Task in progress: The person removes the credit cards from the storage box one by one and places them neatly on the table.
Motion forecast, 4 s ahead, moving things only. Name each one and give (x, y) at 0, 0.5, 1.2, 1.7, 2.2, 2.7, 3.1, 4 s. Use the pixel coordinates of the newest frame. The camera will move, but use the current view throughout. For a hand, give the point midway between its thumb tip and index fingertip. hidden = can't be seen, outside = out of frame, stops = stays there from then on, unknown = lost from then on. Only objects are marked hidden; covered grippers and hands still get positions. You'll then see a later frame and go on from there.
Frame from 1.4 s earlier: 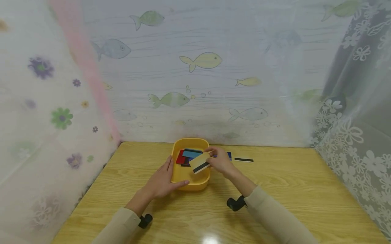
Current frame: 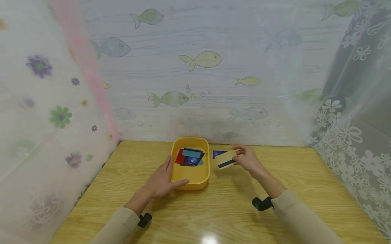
gold card with black stripe: (227, 159) (241, 160) (254, 159) (263, 157) (265, 156) (265, 158) stops
right hand: (230, 153) (244, 155) (259, 154) (267, 152) (271, 152) (270, 154) (271, 155) (272, 161)

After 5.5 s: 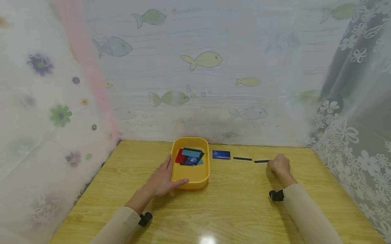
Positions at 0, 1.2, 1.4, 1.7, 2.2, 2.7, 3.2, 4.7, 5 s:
right hand: (272, 164) (272, 164) (269, 159) (263, 158) (248, 156) (233, 155) (217, 156) (186, 159) (185, 154)

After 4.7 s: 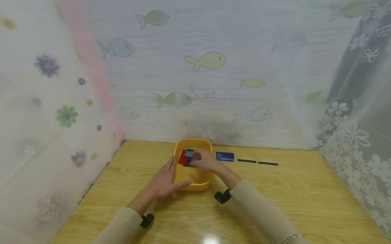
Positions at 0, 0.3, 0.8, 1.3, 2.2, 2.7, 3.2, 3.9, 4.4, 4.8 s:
right hand: (189, 160) (188, 156) (192, 152) (192, 159) (190, 157) (192, 154) (191, 151) (192, 148) (194, 146) (196, 148)

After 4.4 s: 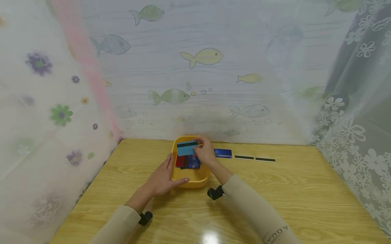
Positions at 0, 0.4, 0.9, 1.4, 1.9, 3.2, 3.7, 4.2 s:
light blue card with black stripe: (188, 148) (189, 150) (194, 150) (199, 151) (204, 152) (221, 155) (223, 161) (224, 163)
right hand: (191, 144) (193, 145) (198, 145) (203, 146) (208, 147) (225, 151) (227, 157) (228, 160)

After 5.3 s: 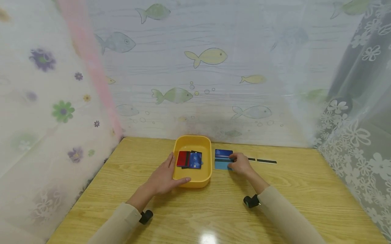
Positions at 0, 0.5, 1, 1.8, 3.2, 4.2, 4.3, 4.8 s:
right hand: (227, 162) (226, 162) (226, 163) (225, 159) (202, 157) (190, 155) stops

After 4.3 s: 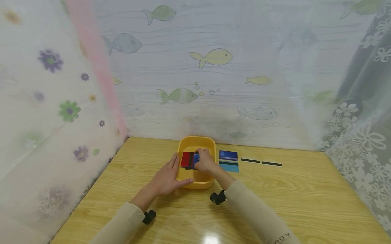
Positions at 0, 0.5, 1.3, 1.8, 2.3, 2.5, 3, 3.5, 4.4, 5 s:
dark blue VIP card: (198, 161) (198, 161) (200, 166) (202, 170) (202, 170) (202, 171) (206, 170) (213, 164) (233, 163) (245, 167)
right hand: (194, 159) (196, 160) (194, 164) (195, 164) (198, 166) (200, 164) (206, 163) (217, 158) (236, 157) (248, 164)

